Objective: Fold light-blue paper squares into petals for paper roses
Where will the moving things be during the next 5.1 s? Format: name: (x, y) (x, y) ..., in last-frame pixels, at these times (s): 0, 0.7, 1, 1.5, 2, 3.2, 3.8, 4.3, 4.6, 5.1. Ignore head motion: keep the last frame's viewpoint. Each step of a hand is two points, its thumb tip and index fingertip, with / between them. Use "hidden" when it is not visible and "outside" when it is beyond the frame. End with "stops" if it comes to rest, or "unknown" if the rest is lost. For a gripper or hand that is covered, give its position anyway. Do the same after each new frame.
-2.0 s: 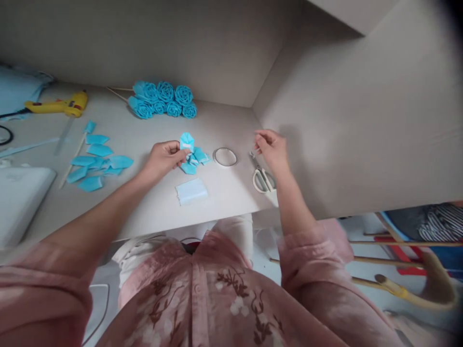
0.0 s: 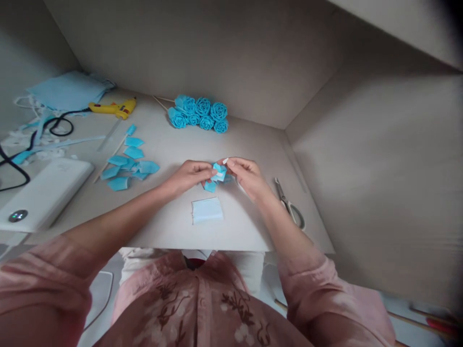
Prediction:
left hand: (220, 172)/(214, 181) (216, 173)/(211, 180) (217, 173)/(212, 180) (217, 173)/(213, 180) (216, 171)/(212, 178) (218, 174)/(215, 178) (214, 166)/(209, 172) (213, 164)/(207, 169) (217, 171)/(210, 174) (216, 173)/(211, 177)
right hand: (226, 162)/(219, 163) (229, 168)/(224, 171) (228, 170)/(224, 175) (224, 171)/(220, 175) (231, 164)/(224, 158) (226, 164)/(226, 152) (229, 161)/(229, 152) (227, 163)/(223, 154) stops

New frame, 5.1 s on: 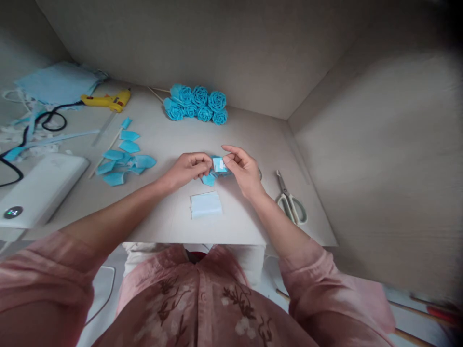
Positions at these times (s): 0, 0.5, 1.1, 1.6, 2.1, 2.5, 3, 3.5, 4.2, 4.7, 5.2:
folded blue paper petal: (219, 165) (207, 147) (198, 156) hidden hidden hidden hidden hidden hidden hidden hidden
light-blue paper square: (206, 204) (206, 204) (206, 204) (206, 204) (201, 199) (232, 150) (232, 148) (233, 149) (220, 165) (219, 169) (215, 163)
pile of folded blue petals: (212, 176) (212, 176) (212, 176) (212, 176) (212, 176) (211, 172) (219, 176) (214, 186) stops
left hand: (215, 166)/(210, 170) (203, 152)/(199, 150) (186, 155)/(199, 152) (194, 158)/(205, 154) (194, 152)/(203, 148) (205, 160)/(214, 154) (222, 184)/(226, 174) (208, 161)/(213, 151) (213, 155)/(216, 153) (212, 163)/(215, 154) (207, 156)/(203, 155)
right hand: (223, 157)/(222, 148) (230, 151)/(225, 145) (230, 150)/(223, 149) (208, 179)/(206, 180) (208, 193)/(210, 192) (242, 144)/(243, 136) (243, 143)/(243, 136) (244, 142)/(242, 136) (219, 163)/(223, 146) (217, 167)/(218, 149) (224, 159)/(226, 144)

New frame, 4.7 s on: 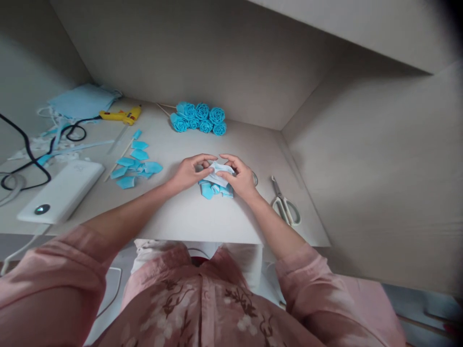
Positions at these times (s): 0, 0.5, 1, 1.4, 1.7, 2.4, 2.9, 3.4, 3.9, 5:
light-blue paper square: (218, 173) (216, 168) (213, 174) (213, 173) (213, 175) (212, 180) (212, 175) (233, 154) (232, 146) (212, 150)
left hand: (213, 169)/(215, 161) (209, 162)/(205, 162) (210, 160)/(213, 157) (211, 163)/(210, 171) (213, 165)/(210, 174) (215, 167)/(215, 171) (211, 163)/(210, 168) (202, 150)/(203, 156) (203, 152)/(205, 157) (201, 155)/(207, 154)
right hand: (217, 172)/(218, 156) (223, 165)/(225, 152) (221, 167)/(221, 162) (221, 167)/(221, 161) (219, 169)/(218, 167) (218, 170)/(216, 168) (221, 170)/(218, 173) (245, 153)/(245, 152) (237, 158)/(240, 144) (234, 158)/(248, 136)

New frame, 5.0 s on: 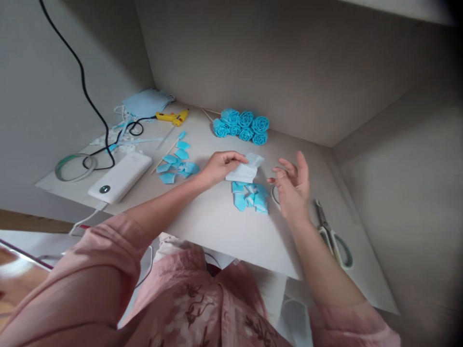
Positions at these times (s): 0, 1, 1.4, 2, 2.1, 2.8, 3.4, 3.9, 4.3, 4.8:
light-blue paper square: (254, 160) (252, 159) (245, 159) (245, 173) (246, 181) (251, 172) (255, 185) (254, 180) (254, 174) (254, 175)
light-blue paper square: (242, 173) (220, 193) stops
left hand: (240, 163)/(247, 164) (230, 163)/(238, 161) (234, 158)/(239, 155) (253, 174)/(249, 171) (255, 182)/(250, 180) (254, 169)/(246, 169) (259, 181)/(259, 174) (257, 174)/(250, 177) (254, 168)/(248, 173) (257, 172)/(251, 174)
right hand: (278, 173)/(298, 150) (259, 157)/(259, 144) (252, 158)/(252, 160) (248, 177)/(251, 155) (252, 176)/(252, 158) (260, 175)/(261, 158) (262, 180)/(270, 158) (276, 174)/(293, 151) (263, 183)/(261, 177) (262, 179)/(261, 182)

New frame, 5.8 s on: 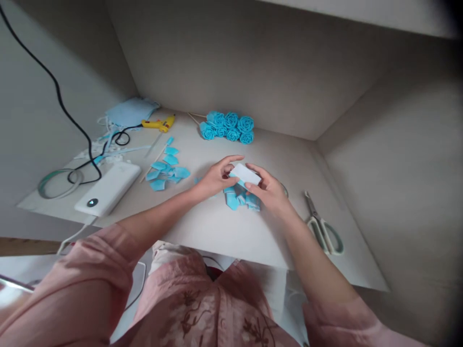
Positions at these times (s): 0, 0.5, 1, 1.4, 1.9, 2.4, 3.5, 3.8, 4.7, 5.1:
light-blue paper square: (245, 175) (248, 170) (246, 171) (246, 170) (245, 171) (243, 165) (239, 168) (239, 170) (248, 171) (249, 182)
left hand: (241, 180)/(244, 158) (246, 177)/(246, 179) (244, 174)/(238, 182) (244, 172)/(239, 183) (242, 175)/(238, 184) (239, 169)/(236, 177) (242, 174)/(235, 181) (243, 178)/(236, 185) (243, 172)/(240, 179) (244, 181)/(240, 187)
right hand: (242, 181)/(244, 164) (246, 178)/(251, 158) (244, 180)/(252, 156) (245, 179)/(252, 157) (243, 180)/(249, 160) (260, 173)/(267, 151) (247, 178)/(245, 179) (247, 177)/(247, 177) (245, 180)/(247, 161) (246, 177)/(246, 171)

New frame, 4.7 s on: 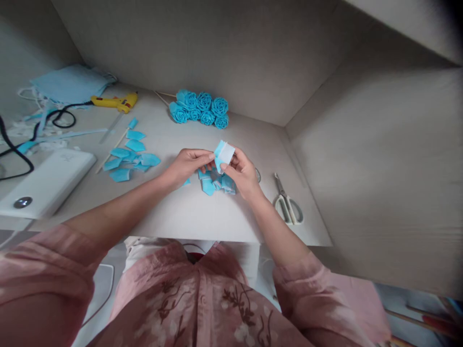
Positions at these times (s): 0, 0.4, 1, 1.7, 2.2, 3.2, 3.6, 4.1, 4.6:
light-blue paper square: (224, 155) (224, 167) (219, 166) (219, 168) (219, 165) stops
left hand: (218, 156)/(215, 164) (219, 166)/(216, 173) (218, 161)/(214, 168) (216, 161)/(214, 165) (216, 161)/(214, 165) (219, 163)/(214, 166) (221, 164)/(215, 169) stops
right hand: (220, 164)/(222, 146) (221, 162)/(221, 156) (224, 166)/(221, 166) (224, 166)/(220, 166) (218, 165)/(216, 154) (222, 162)/(217, 155) (221, 161)/(221, 150) (222, 162)/(222, 146) (228, 156)/(226, 143)

